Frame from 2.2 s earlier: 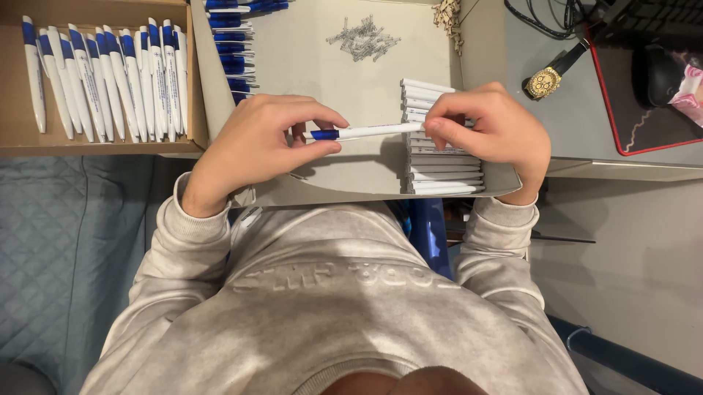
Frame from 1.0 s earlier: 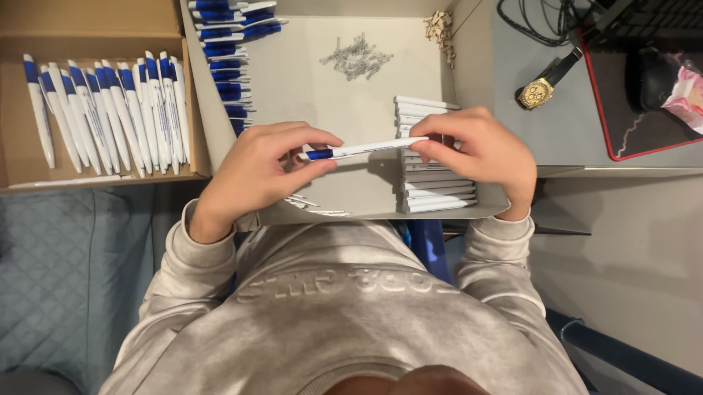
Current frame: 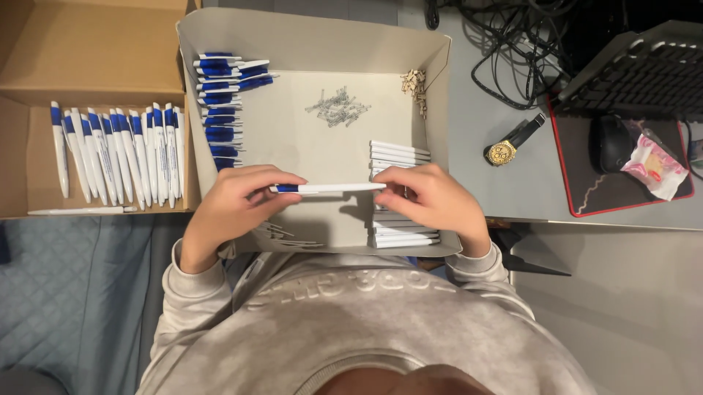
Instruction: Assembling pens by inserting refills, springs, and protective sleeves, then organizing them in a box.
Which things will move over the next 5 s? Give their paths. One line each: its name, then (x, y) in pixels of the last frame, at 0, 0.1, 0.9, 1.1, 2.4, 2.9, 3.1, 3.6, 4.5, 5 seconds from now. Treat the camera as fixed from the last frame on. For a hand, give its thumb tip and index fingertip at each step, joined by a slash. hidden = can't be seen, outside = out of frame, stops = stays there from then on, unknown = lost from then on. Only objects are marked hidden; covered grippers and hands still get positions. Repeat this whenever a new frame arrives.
white pen with blue grip: (327, 188) (326, 187) (335, 191) (338, 194) (338, 189) (333, 194) (331, 194) (338, 183) (336, 195) (228, 181)
left hand: (297, 197)/(304, 186) (295, 196)/(302, 186) (308, 201)/(311, 188) (311, 203)/(314, 191) (294, 198)/(304, 194) (298, 201)/(305, 195) (300, 200)/(307, 195) (292, 186)/(303, 185) (295, 198)/(301, 192) (222, 182)/(201, 174)
right hand: (382, 192)/(376, 190) (383, 196)/(375, 188) (389, 188)/(388, 204) (390, 189)/(396, 210) (382, 188)/(387, 203) (381, 193)/(394, 215) (381, 191)/(392, 218) (383, 188)/(375, 185) (380, 198)/(377, 204) (384, 195)/(381, 201)

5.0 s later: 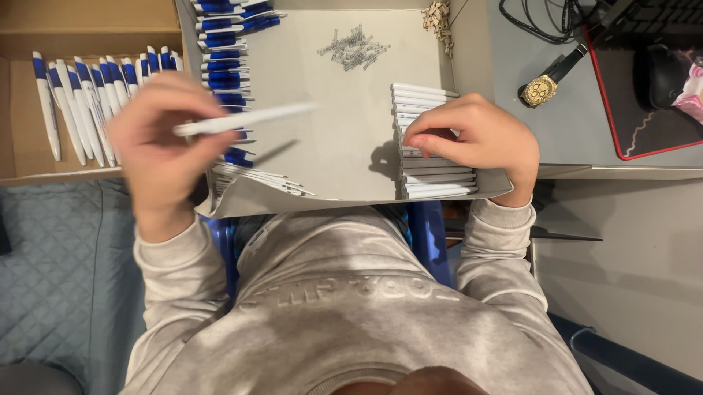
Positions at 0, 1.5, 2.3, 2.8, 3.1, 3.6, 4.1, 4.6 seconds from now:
white pen with blue grip: (246, 118) (95, 92) (80, 111) (81, 107) (103, 105) stops
left hand: (238, 122)/(215, 111) (93, 81)/(85, 70) (67, 98)/(62, 84) (91, 96)/(73, 89) (100, 99)/(79, 88) (113, 97)/(90, 87) (186, 108)/(177, 107) (257, 192)/(251, 187)

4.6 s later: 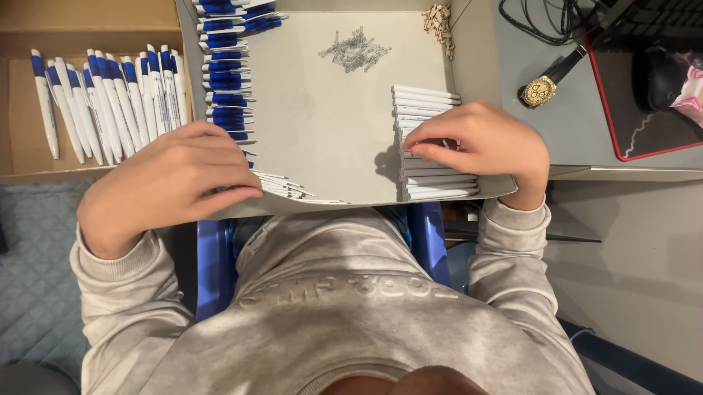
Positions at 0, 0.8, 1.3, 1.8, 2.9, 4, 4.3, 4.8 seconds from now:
left hand: (259, 195)/(253, 190) (289, 167)/(275, 167) (286, 192)/(285, 181) (283, 195)/(281, 189) (286, 191)/(280, 190) (386, 131)/(390, 131) (391, 129)/(390, 131) (342, 66)/(340, 55)
right hand: (417, 151)/(407, 151) (433, 145)/(418, 139) (417, 135)/(411, 140) (416, 135)/(414, 138) (414, 135)/(410, 138) (411, 150)/(405, 140) (415, 144)/(409, 141) (417, 139)/(416, 145)

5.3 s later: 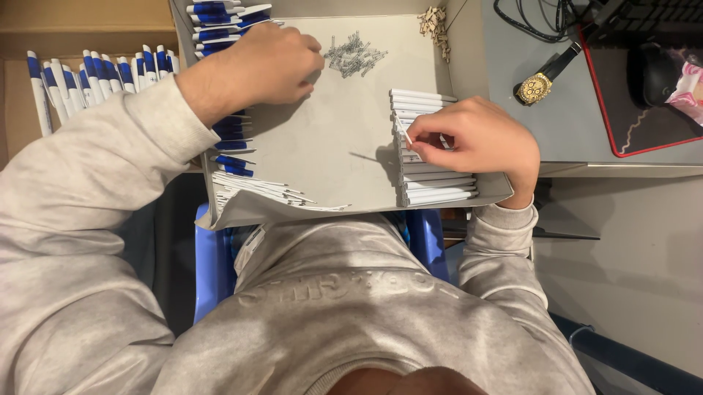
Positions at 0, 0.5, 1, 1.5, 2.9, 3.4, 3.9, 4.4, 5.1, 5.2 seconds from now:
thin white ink refill: (404, 132) (404, 131) (404, 132) (405, 132) (406, 133) (406, 132) (421, 126) (427, 122) (395, 134) (394, 133)
small metal spring: hidden hidden hidden hidden hidden hidden (333, 86) (345, 97) (356, 104) (357, 105)
left hand: (307, 82)/(304, 73) (312, 87)/(307, 71) (315, 85)/(305, 67) (312, 90)/(309, 56) (307, 68)/(288, 58) (295, 69)/(284, 59) (304, 90)/(304, 95) (307, 84)/(324, 86) (322, 92)/(328, 87) (323, 97)/(323, 94)
right hand: (418, 144)/(416, 150) (418, 144)/(416, 149) (418, 143)/(415, 149) (418, 143)/(417, 149) (417, 144)/(416, 148) (419, 143)/(417, 149) (428, 135)/(426, 140) (438, 134)/(441, 139) (422, 149)/(419, 148) (422, 147)/(418, 146)

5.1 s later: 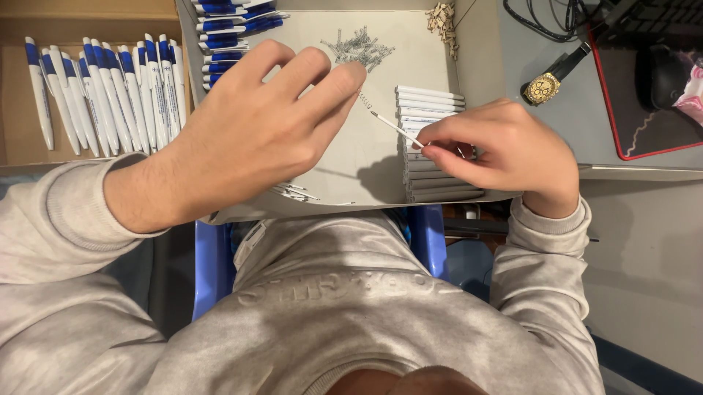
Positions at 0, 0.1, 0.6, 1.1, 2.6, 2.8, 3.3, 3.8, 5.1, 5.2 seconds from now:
thin white ink refill: (402, 133) (401, 132) (395, 129) (393, 139) (312, 113) (295, 105) (295, 104) (300, 113) (311, 126) (317, 130)
small metal spring: (365, 101) (365, 102) (363, 111) hidden (331, 110) (314, 100) (314, 99) (318, 108) (340, 118) (343, 123)
white pen barrel: hidden hidden hidden (427, 91) (427, 91) (427, 91) (421, 86) (421, 87) (405, 119) (400, 129)
left hand: (330, 88)/(336, 82) (331, 92)/(331, 90) (341, 108)/(329, 109) (364, 135)/(360, 131) (330, 118)/(323, 118) (311, 108)/(305, 111) (311, 105)/(303, 108) (314, 115)/(307, 113) (332, 121)/(329, 118) (336, 128)/(332, 123)
right hand: (429, 148)/(426, 147) (429, 146)/(424, 145) (423, 146)/(419, 144) (419, 147)/(416, 148) (419, 113)/(421, 109) (429, 88)/(427, 82) (425, 87)/(423, 87) (426, 85)/(421, 90) (398, 116)/(381, 106) (394, 127)/(368, 112)

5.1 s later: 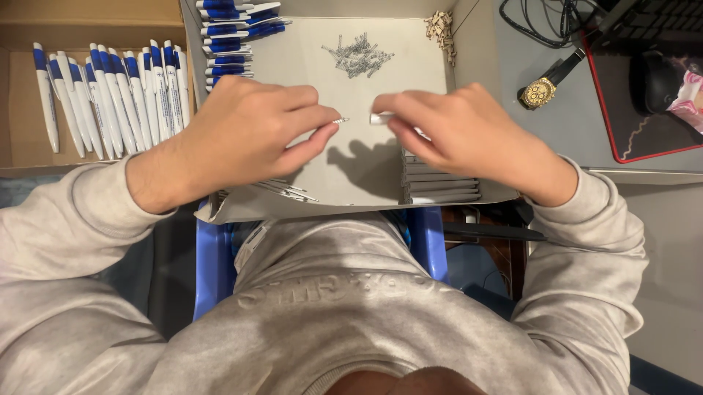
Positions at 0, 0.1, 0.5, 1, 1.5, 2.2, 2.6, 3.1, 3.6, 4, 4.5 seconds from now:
thin white ink refill: (313, 128) (318, 133) (327, 142) (333, 144) hidden hidden hidden hidden hidden hidden hidden
small metal spring: (341, 121) (344, 126) (350, 136) (348, 143) hidden hidden hidden hidden hidden hidden hidden
white pen barrel: (404, 122) (400, 132) (395, 140) (390, 141) (380, 143) (372, 144) (357, 145) (355, 148) (349, 146) stops
left hand: (333, 124)/(330, 121) (337, 131)/(333, 126) (343, 139)/(337, 135) (350, 141)/(343, 130) (358, 143)/(348, 136) (352, 137)/(337, 129) (349, 138)/(328, 130) (349, 144)/(335, 134) (344, 142)/(336, 131) (342, 144)/(332, 135) (340, 143)/(331, 137)
right hand: (398, 119)/(381, 109) (393, 129)/(369, 115) (388, 139)/(367, 125) (382, 142)/(372, 129) (378, 149)/(383, 135) (451, 15)/(464, 28) (443, 17)/(452, 24) (453, 23)/(451, 32) (448, 23)/(446, 31) (448, 30)/(446, 34) (430, 28)/(446, 26)

